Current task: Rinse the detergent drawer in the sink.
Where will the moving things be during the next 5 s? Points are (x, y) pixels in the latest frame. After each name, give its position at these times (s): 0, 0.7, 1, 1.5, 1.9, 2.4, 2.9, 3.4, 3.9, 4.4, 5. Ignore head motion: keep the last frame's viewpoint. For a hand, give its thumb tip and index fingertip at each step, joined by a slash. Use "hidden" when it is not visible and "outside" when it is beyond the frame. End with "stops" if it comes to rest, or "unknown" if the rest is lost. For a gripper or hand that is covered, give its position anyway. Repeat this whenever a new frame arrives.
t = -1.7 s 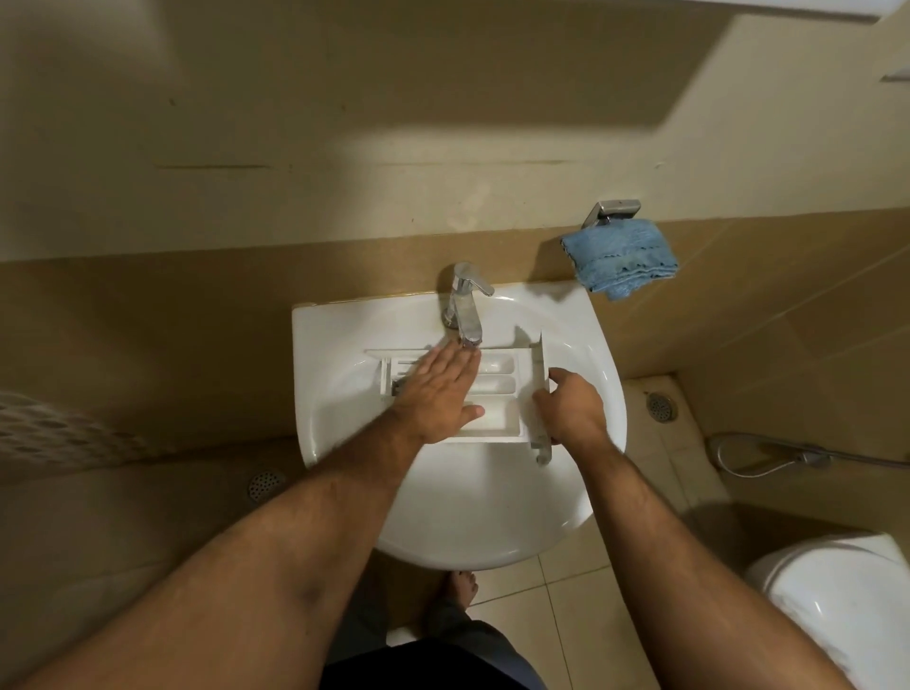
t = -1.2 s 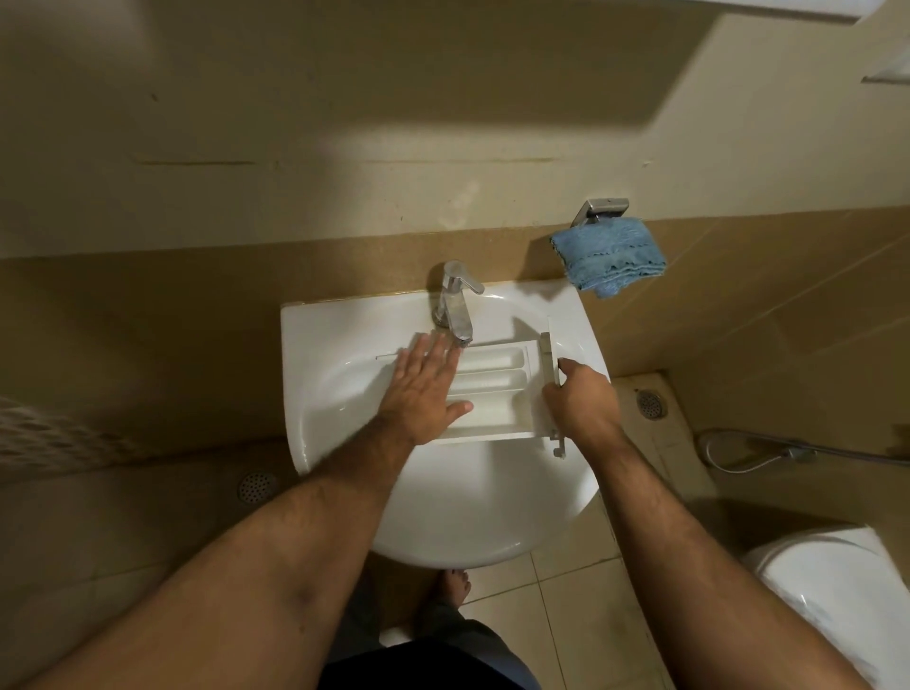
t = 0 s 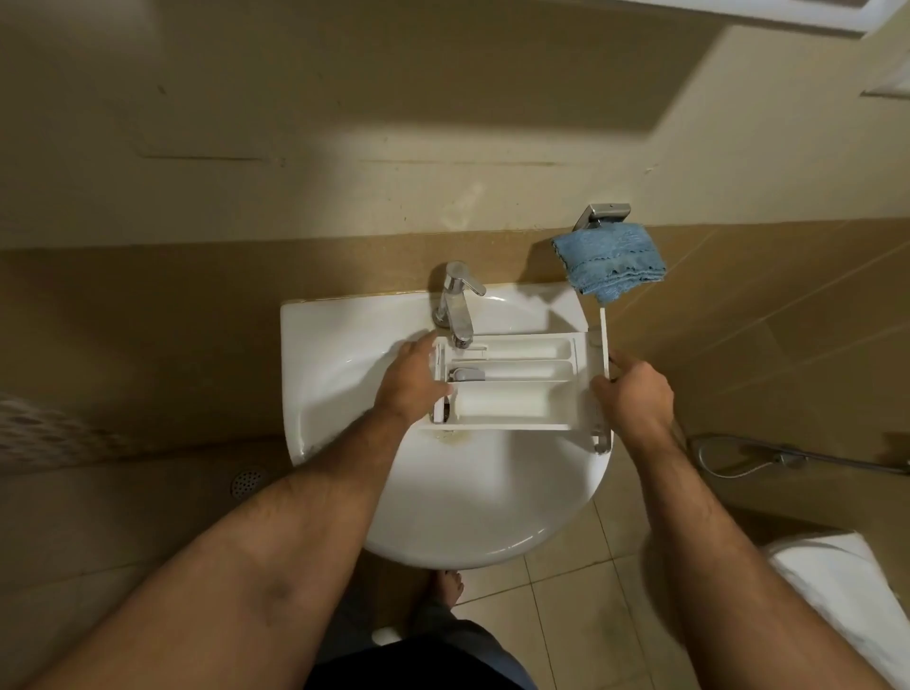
white plastic detergent drawer: (518, 381) (411, 402) (404, 401) (415, 393) (419, 431) (443, 452) (461, 458) (471, 431) (462, 440) (469, 427) (494, 413)
left hand: (454, 387)/(432, 330) (370, 403)/(367, 344) (374, 396)/(371, 341) (385, 397)/(373, 338) (408, 398)/(394, 381) (432, 412)/(440, 386) (436, 429)/(446, 399) (436, 413)/(435, 381) (432, 417)/(433, 382) (419, 408)/(424, 392) (417, 363)/(402, 344)
right hand: (600, 380)/(598, 356) (490, 397)/(503, 378) (427, 401)/(452, 361) (468, 400)/(465, 377) (472, 414)/(460, 388) (484, 418)/(461, 392) (494, 403)/(474, 389) (469, 388)/(477, 373) (439, 405)/(447, 363) (470, 384)/(487, 379) (522, 404)/(521, 408)

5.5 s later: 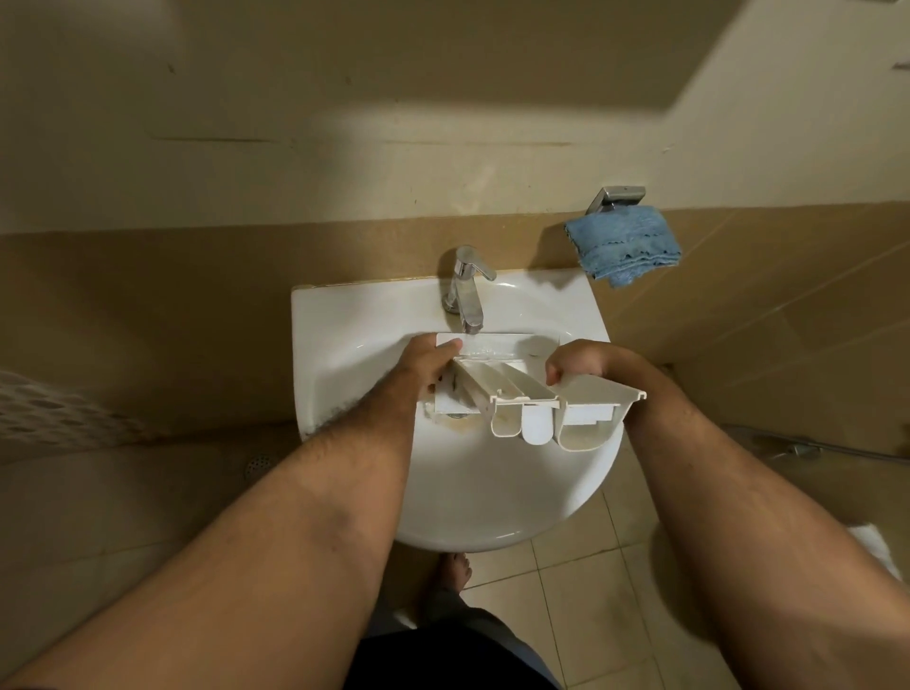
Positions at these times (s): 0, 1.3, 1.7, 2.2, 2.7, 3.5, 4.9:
white plastic detergent drawer: (526, 390) (481, 418) (469, 413) (434, 417) (490, 400) (490, 413) (506, 427)
left hand: (464, 339)/(457, 349) (406, 337)/(412, 346) (396, 341)/(403, 346) (374, 351)/(380, 358) (398, 332)/(403, 338) (439, 347)/(446, 358) (451, 359)/(442, 345)
right hand: (551, 382)/(555, 384) (454, 338)/(477, 346) (463, 332)/(481, 336) (462, 344)/(465, 354) (486, 337)/(493, 360) (522, 393)/(511, 373) (495, 385)/(497, 381)

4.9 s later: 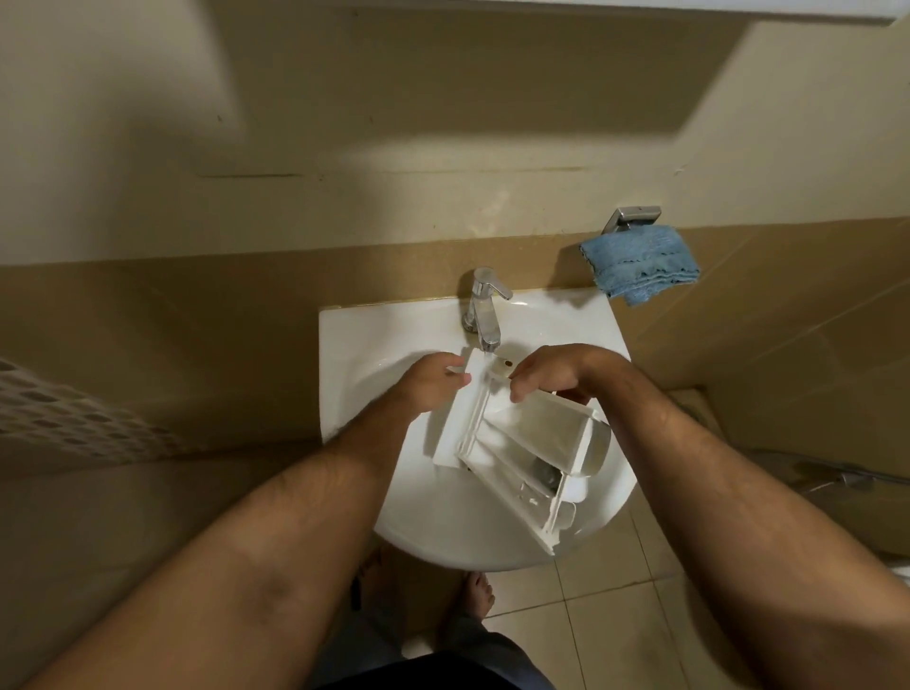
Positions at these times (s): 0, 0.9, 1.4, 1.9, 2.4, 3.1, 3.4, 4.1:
white plastic detergent drawer: (523, 444) (504, 431) (540, 418) (537, 418) (515, 432) (500, 439) (501, 462) (504, 459)
left hand: (469, 376)/(461, 363) (439, 381)/(440, 380) (474, 389)/(468, 390) (475, 396)/(470, 395) (468, 368)/(464, 379) (450, 353)/(443, 365) (458, 364)/(467, 367) (465, 346)/(502, 366)
right hand: (511, 401)/(514, 398) (502, 394)/(503, 433) (525, 390)/(555, 415) (518, 396)/(555, 406) (492, 438)/(533, 422) (481, 416)/(508, 403) (509, 359)/(494, 353) (509, 388)/(486, 376)

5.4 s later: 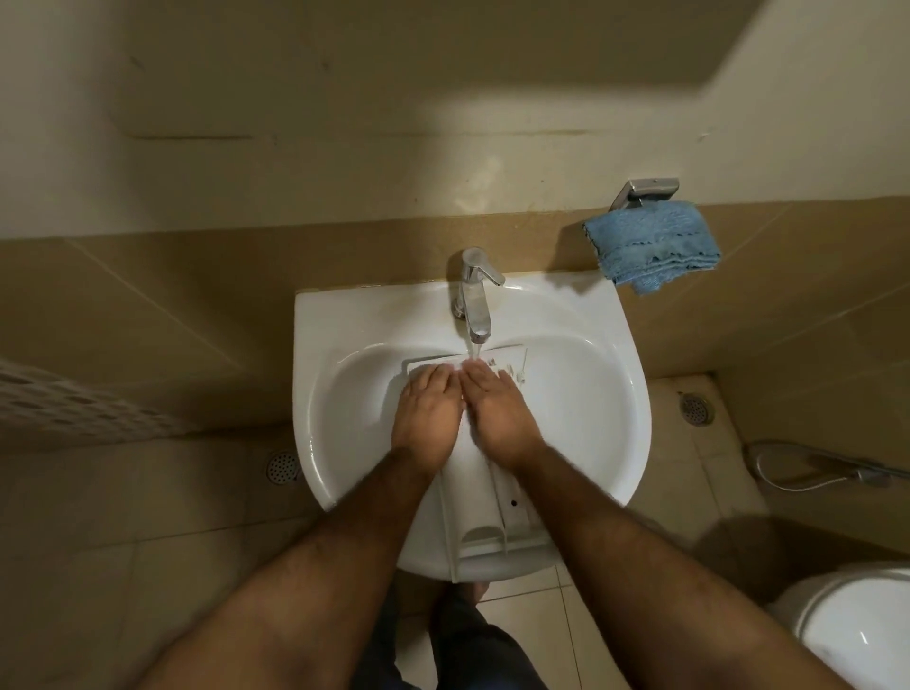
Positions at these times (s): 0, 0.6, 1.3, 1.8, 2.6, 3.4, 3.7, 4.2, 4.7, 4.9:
white plastic detergent drawer: (481, 464) (481, 460) (505, 456) (511, 448) (490, 394) (492, 376) (486, 379) (468, 373) (456, 378) (445, 374)
left hand: (456, 399)/(455, 369) (457, 400)/(448, 372) (463, 414)/(441, 358) (461, 437)/(445, 373) (431, 390)/(416, 394) (439, 366)/(420, 361) (433, 364)/(412, 353) (420, 352)/(370, 297) (399, 366)/(351, 312) (386, 364)/(335, 315)
right hand: (472, 404)/(457, 368) (474, 405)/(498, 372) (483, 406)/(492, 369) (482, 411)/(482, 382) (480, 375)/(500, 346) (462, 375)/(473, 335) (466, 379)/(495, 329) (446, 397)/(480, 334) (445, 413)/(498, 335) (440, 408)/(500, 341)

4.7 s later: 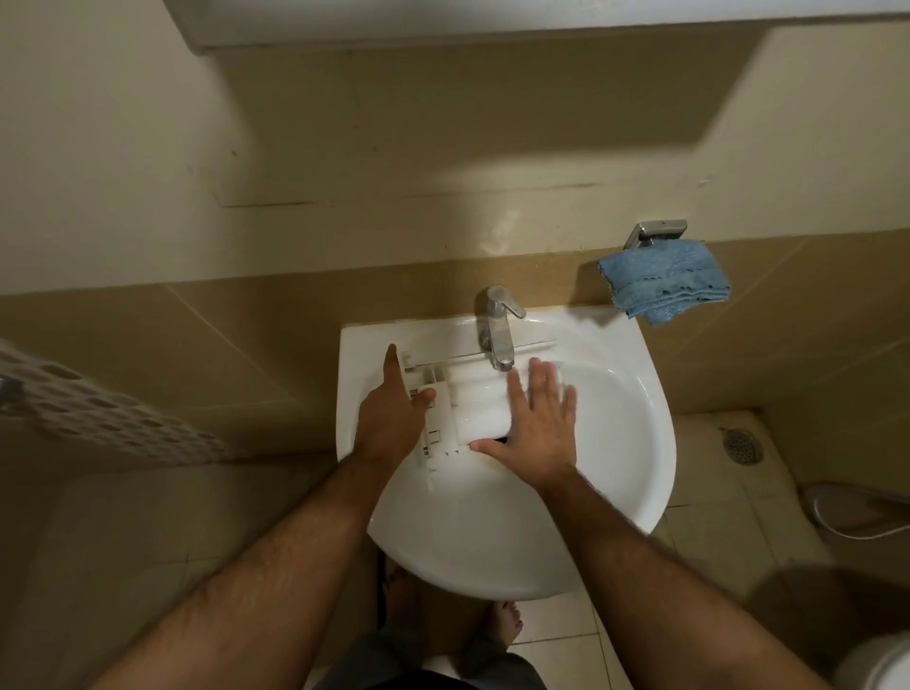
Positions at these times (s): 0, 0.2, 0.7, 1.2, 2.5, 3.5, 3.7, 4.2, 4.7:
white plastic detergent drawer: (481, 401) (472, 397) (465, 407) (484, 458) (523, 451) (512, 461) (526, 441) (525, 419) (513, 407)
left hand: (430, 391)/(389, 343) (419, 389)/(375, 345) (414, 395)/(346, 361) (479, 410)/(461, 375) (493, 401)/(498, 377) (443, 395)/(435, 411) (462, 382)/(455, 378) (474, 367)/(460, 365) (459, 363)/(447, 368)
right hand: (472, 436)/(522, 364) (468, 431)/(523, 370) (491, 393)/(517, 400) (504, 422)/(529, 404) (527, 397)/(548, 386) (478, 420)/(486, 389) (489, 409)/(500, 378) (512, 420)/(532, 385) (497, 429)/(525, 382)

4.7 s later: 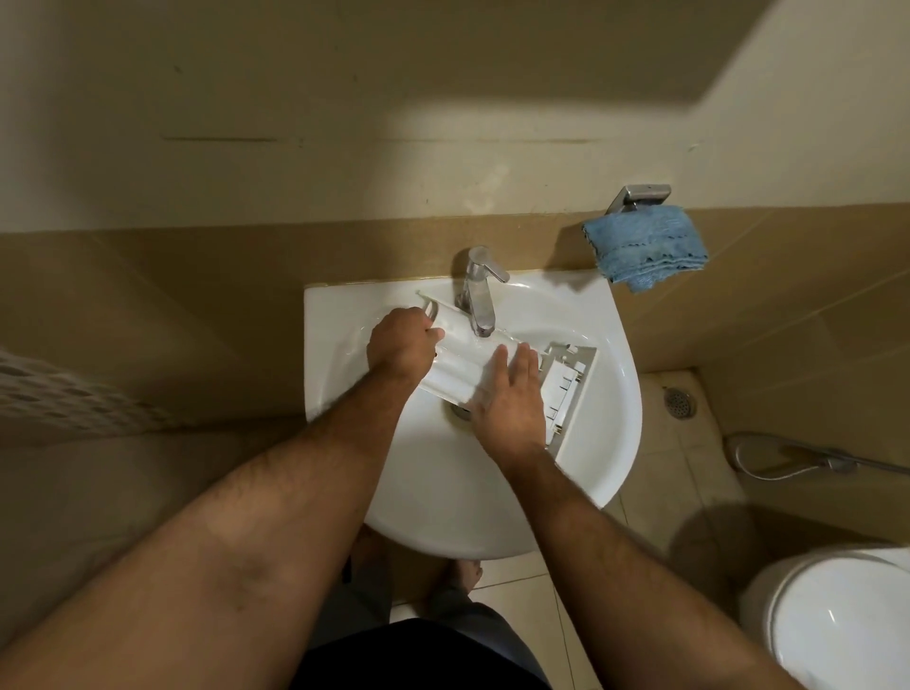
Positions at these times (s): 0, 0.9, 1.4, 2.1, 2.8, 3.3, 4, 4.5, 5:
white plastic detergent drawer: (492, 373) (463, 362) (507, 384) (549, 379) (499, 369) (489, 360) (477, 379) (457, 383) (476, 399)
left hand: (437, 328)/(423, 333) (420, 306)/(412, 308) (435, 340)/(440, 347) (470, 367)/(476, 357) (405, 324)/(421, 384) (415, 332)/(413, 334) (411, 336)/(409, 339) (397, 345)/(396, 348) (398, 368)/(378, 355)
right hand: (476, 395)/(505, 348) (486, 389)/(536, 340) (550, 379)/(593, 375) (595, 371)/(652, 368) (558, 392)/(596, 359) (562, 404)/(569, 389) (525, 305)/(504, 291) (502, 324)/(501, 296) (567, 434)/(563, 429)

